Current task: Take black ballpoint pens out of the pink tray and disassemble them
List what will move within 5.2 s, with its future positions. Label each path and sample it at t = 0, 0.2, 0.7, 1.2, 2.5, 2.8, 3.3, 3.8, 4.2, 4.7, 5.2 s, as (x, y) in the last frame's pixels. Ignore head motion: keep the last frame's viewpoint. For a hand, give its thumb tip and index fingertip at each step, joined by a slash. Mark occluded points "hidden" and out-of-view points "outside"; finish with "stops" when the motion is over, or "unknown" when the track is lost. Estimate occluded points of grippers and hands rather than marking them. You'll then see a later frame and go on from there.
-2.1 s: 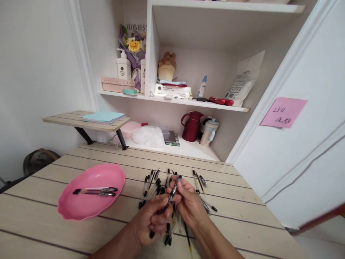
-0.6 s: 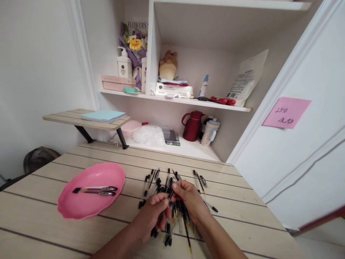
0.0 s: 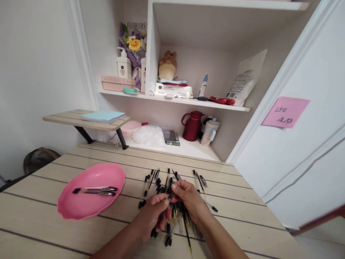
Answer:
black ballpoint pen: (166, 205) (163, 215) (163, 210) (153, 204) hidden hidden hidden hidden hidden hidden hidden
black ballpoint pen: (95, 192) (95, 192) (95, 192) (95, 192) (113, 171) (166, 196) (167, 197) (166, 207) (162, 213) (163, 209) (161, 212)
thin black ink refill: hidden (175, 195) (175, 185) (189, 190) hidden hidden hidden hidden hidden hidden hidden
left hand: (170, 198)/(173, 203) (171, 201)/(176, 206) (170, 200)/(174, 204) (159, 194)/(159, 189) (115, 178)/(116, 179) (170, 203)/(166, 203) (171, 197)/(170, 204) (169, 201)/(176, 204) (169, 204)/(172, 202) (170, 203)/(168, 203) (168, 198)/(169, 205)
right hand: (174, 184)/(173, 188) (184, 177)/(180, 177) (179, 178)/(180, 184) (187, 176)/(190, 181) (178, 180)/(179, 188) (175, 181)/(174, 187) (177, 181)/(170, 177) (176, 185)/(171, 182) (186, 181)/(188, 179) (176, 183)/(179, 192) (171, 186)/(169, 190)

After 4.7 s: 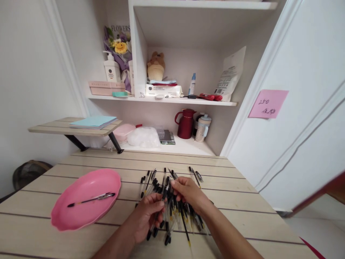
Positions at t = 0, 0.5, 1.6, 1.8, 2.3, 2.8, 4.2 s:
black ballpoint pen: (159, 209) (157, 212) (154, 213) (153, 217) (152, 217) (148, 213) hidden
thin black ink refill: hidden hidden hidden hidden (169, 186) (178, 183) hidden
left hand: (166, 203)/(165, 202) (164, 197)/(166, 204) (161, 198)/(166, 208) (161, 201)/(166, 212) (161, 200)/(166, 212) (159, 198)/(163, 204) (90, 204)/(92, 203)
right hand: (171, 182)/(175, 190) (166, 186)/(165, 190) (166, 189)/(164, 191) (170, 185)/(167, 184) (174, 181)/(171, 180) (182, 171)/(183, 175) (182, 186)/(178, 188)

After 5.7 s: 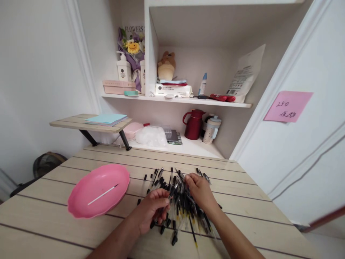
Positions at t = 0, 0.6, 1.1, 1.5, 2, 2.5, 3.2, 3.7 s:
black ballpoint pen: (160, 206) (163, 209) (163, 209) (162, 211) (161, 214) (161, 214) (159, 198) hidden
thin black ink refill: hidden hidden hidden hidden (178, 186) (195, 176) (179, 192) hidden
left hand: (169, 201)/(168, 197) (170, 194)/(172, 204) (170, 194)/(173, 205) (168, 194)/(173, 206) (169, 196)/(174, 208) (171, 199)/(173, 208) (164, 194)/(164, 184) (148, 186)/(144, 175)
right hand: (184, 178)/(185, 186) (174, 187)/(173, 189) (174, 187)/(174, 191) (177, 187)/(172, 186) (185, 176)/(184, 178) (208, 164)/(212, 166) (181, 186)/(178, 186) (184, 184)/(180, 185)

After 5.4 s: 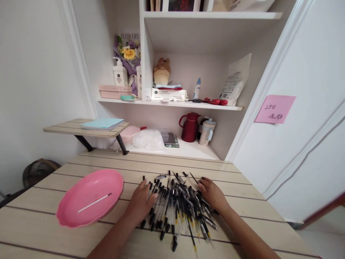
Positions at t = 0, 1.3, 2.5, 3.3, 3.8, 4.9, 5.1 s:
pile of pen parts: (176, 205) (176, 204) (183, 203) stops
left hand: (155, 195)/(152, 185) (153, 192)/(153, 181) (148, 164)/(144, 178) (145, 156)/(145, 173) (147, 158)/(145, 174) (167, 188)/(168, 191) (169, 190)/(171, 193)
right hand: (200, 185)/(196, 186) (194, 176)/(188, 173) (197, 166)/(201, 176) (206, 160)/(205, 173) unknown

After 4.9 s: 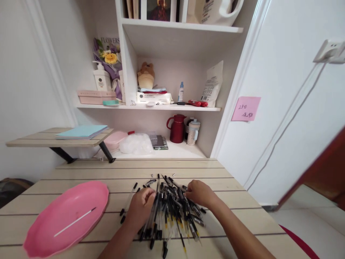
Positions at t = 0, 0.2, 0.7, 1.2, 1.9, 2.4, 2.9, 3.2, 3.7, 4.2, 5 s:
thin black ink refill: hidden hidden hidden hidden hidden (182, 204) (181, 205) (180, 205) (180, 201) (181, 188) (184, 179)
left hand: (155, 194)/(157, 197) (157, 196)/(160, 199) (161, 200)/(165, 203) (164, 204)/(168, 208) (167, 211)/(169, 215) (160, 206)/(159, 205) (155, 209)/(153, 208) (161, 199)/(160, 203) (159, 195)/(163, 189) (159, 196)/(164, 190) (167, 205)/(172, 201)
right hand: (188, 195)/(191, 199) (196, 196)/(196, 200) (196, 202)/(195, 203) (191, 202)/(191, 203) (181, 222)/(185, 229) (186, 207)/(188, 208) (182, 205)/(185, 206) (180, 204)/(183, 204) (181, 203)/(181, 202) (188, 195)/(186, 195) (181, 182)/(183, 184)

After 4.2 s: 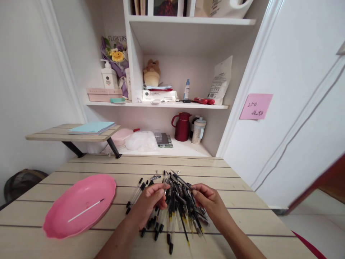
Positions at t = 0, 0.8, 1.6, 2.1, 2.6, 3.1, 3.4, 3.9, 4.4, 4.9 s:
thin black ink refill: (185, 184) (189, 175) (186, 178) hidden hidden hidden hidden hidden hidden hidden
clear pen barrel with black grip: (158, 200) (163, 205) (164, 204) (162, 191) (153, 184) (149, 183) (147, 182) (147, 182) (146, 182) (144, 180)
left hand: (164, 191)/(168, 185) (171, 199)/(176, 196) (173, 199)/(178, 197) (164, 191)/(166, 185) (156, 185)/(156, 179) (152, 182)/(152, 177) (149, 182)/(150, 175) (149, 182)/(149, 176) stops
right hand: (193, 191)/(191, 191) (185, 178)/(187, 180) (182, 184)/(181, 185) (184, 181)/(183, 180) (175, 199)/(168, 199) (167, 191)/(164, 193) (166, 188)/(165, 189) (157, 195)/(157, 192) (161, 190)/(159, 189) (160, 185)/(159, 185)

